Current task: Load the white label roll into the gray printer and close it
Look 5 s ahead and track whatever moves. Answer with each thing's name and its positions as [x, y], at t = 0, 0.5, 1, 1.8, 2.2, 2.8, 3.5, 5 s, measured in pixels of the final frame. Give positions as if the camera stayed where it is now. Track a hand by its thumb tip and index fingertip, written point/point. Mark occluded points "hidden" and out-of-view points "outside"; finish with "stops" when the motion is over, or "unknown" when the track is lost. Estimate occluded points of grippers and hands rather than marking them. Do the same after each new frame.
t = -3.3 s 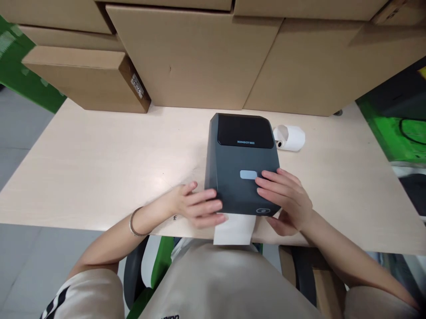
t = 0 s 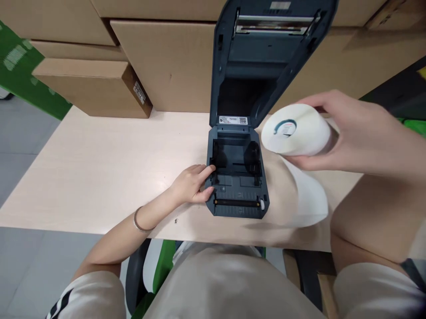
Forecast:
gray label printer with hinged lid: [240, 126] [240, 126] [240, 126] [240, 126] [240, 126] [240, 126] [240, 126] [241, 168]
wide white label roll: [298, 131] [284, 144] [275, 153] stops
small white paper roll with black core: [288, 141] [288, 141] [292, 140] [260, 148] [237, 158] [229, 161] stops
left hand: [215, 188]/[216, 170] [213, 188]/[214, 172] [213, 187]/[216, 172] [214, 187]/[215, 172] [215, 187]/[216, 172] [216, 188]/[216, 171] [219, 232]/[232, 201] [223, 221]/[232, 200]

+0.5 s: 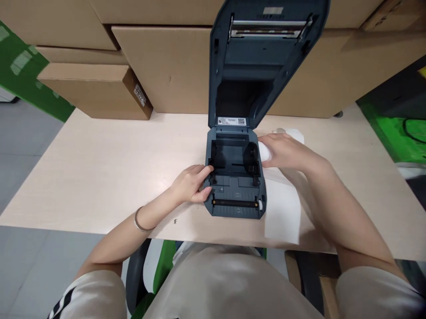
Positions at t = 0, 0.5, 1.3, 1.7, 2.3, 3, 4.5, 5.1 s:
gray label printer with hinged lid: [238, 127] [238, 127] [238, 127] [238, 127] [238, 127] [238, 127] [239, 168] [238, 169]
wide white label roll: [279, 145] [271, 153] stops
small white paper roll with black core: [293, 136] [290, 141] [257, 149] [235, 158] [227, 162] [231, 162] stops
left hand: [212, 188]/[213, 173] [212, 187]/[215, 172] [213, 187]/[214, 173] [213, 188]/[215, 173] [214, 188]/[216, 172] [218, 232]/[230, 201] [222, 221]/[231, 201] [227, 222]/[231, 198]

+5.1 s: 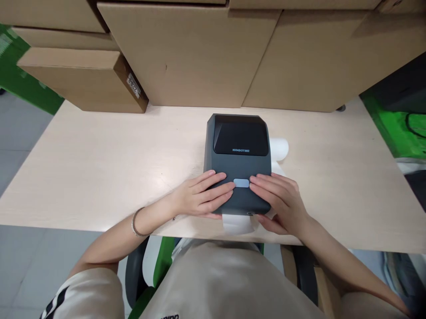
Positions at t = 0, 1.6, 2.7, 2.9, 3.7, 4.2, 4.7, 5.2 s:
gray label printer with hinged lid: [238, 165] [238, 120] stops
wide white label roll: [279, 149] [279, 149] [279, 149] [279, 149] [298, 150] [236, 149] stops
small white paper roll with black core: [231, 158] [231, 158] [313, 143] [298, 148] hidden hidden [296, 152] [296, 152]
left hand: [226, 219]/[230, 194] [212, 178]/[220, 165] [211, 177]/[213, 173] [211, 177]/[212, 173] [211, 176]/[212, 173] [212, 177]/[212, 174] [212, 176]/[212, 175] [212, 177]/[214, 171]
right hand: [256, 213]/[245, 186] [303, 40]/outside [303, 144]/[304, 140] [290, 149]/[286, 144] [300, 162]/[288, 140] [239, 164]/[231, 140] [231, 159]/[223, 140] [208, 228]/[215, 184]

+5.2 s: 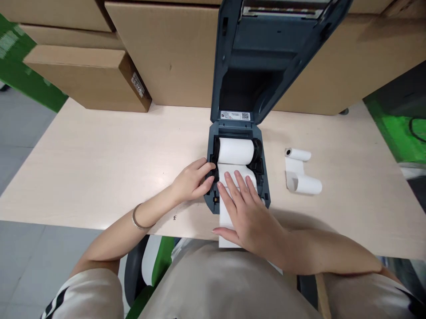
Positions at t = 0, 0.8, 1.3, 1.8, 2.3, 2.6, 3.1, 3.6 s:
gray label printer with hinged lid: [241, 121] [241, 121] [245, 136] [251, 154] [242, 165] stops
left hand: [214, 177]/[217, 172] [212, 180]/[219, 164] [215, 215]/[226, 203] [192, 232]/[200, 201] [210, 228]/[224, 204] [213, 219]/[219, 207] [219, 213]/[222, 210] [230, 215]/[246, 198]
right hand: [209, 228]/[218, 184] [254, 209]/[246, 187] unknown

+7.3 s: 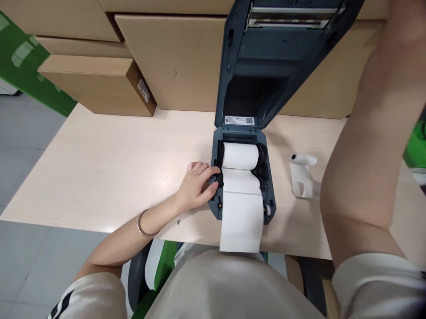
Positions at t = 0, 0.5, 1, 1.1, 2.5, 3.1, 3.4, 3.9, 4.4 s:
wide white label roll: [240, 156] [240, 156] [241, 155] [242, 155] [312, 147] [282, 155] stops
small white paper roll with black core: [304, 159] [304, 159] [304, 159] [304, 159] hidden hidden [305, 160] [310, 186] [241, 169]

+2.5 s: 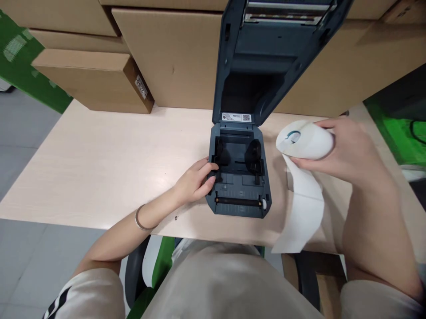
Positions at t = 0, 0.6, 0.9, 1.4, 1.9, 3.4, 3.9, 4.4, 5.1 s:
gray label printer with hinged lid: [242, 123] [242, 123] [242, 123] [242, 123] [242, 123] [242, 123] [243, 125] [241, 166] [241, 168]
wide white label roll: [305, 141] [277, 150] stops
small white paper roll with black core: hidden hidden [299, 156] [303, 178] [237, 164] [236, 158] [236, 158] hidden hidden
left hand: [214, 177]/[218, 172] [214, 175]/[216, 173] [215, 176]/[217, 172] [215, 176]/[217, 172] [215, 176]/[217, 173] [218, 216]/[222, 201] [225, 228]/[232, 239] [230, 220]/[238, 213] [231, 220]/[237, 198]
right hand: [288, 160]/[303, 136] [272, 156]/[270, 134] [291, 159]/[291, 148] [300, 188]/[283, 172] [237, 157]/[227, 157] [303, 148]/[281, 139] [395, 31]/[308, 42] [259, 213]/[253, 175] [257, 214]/[259, 180]

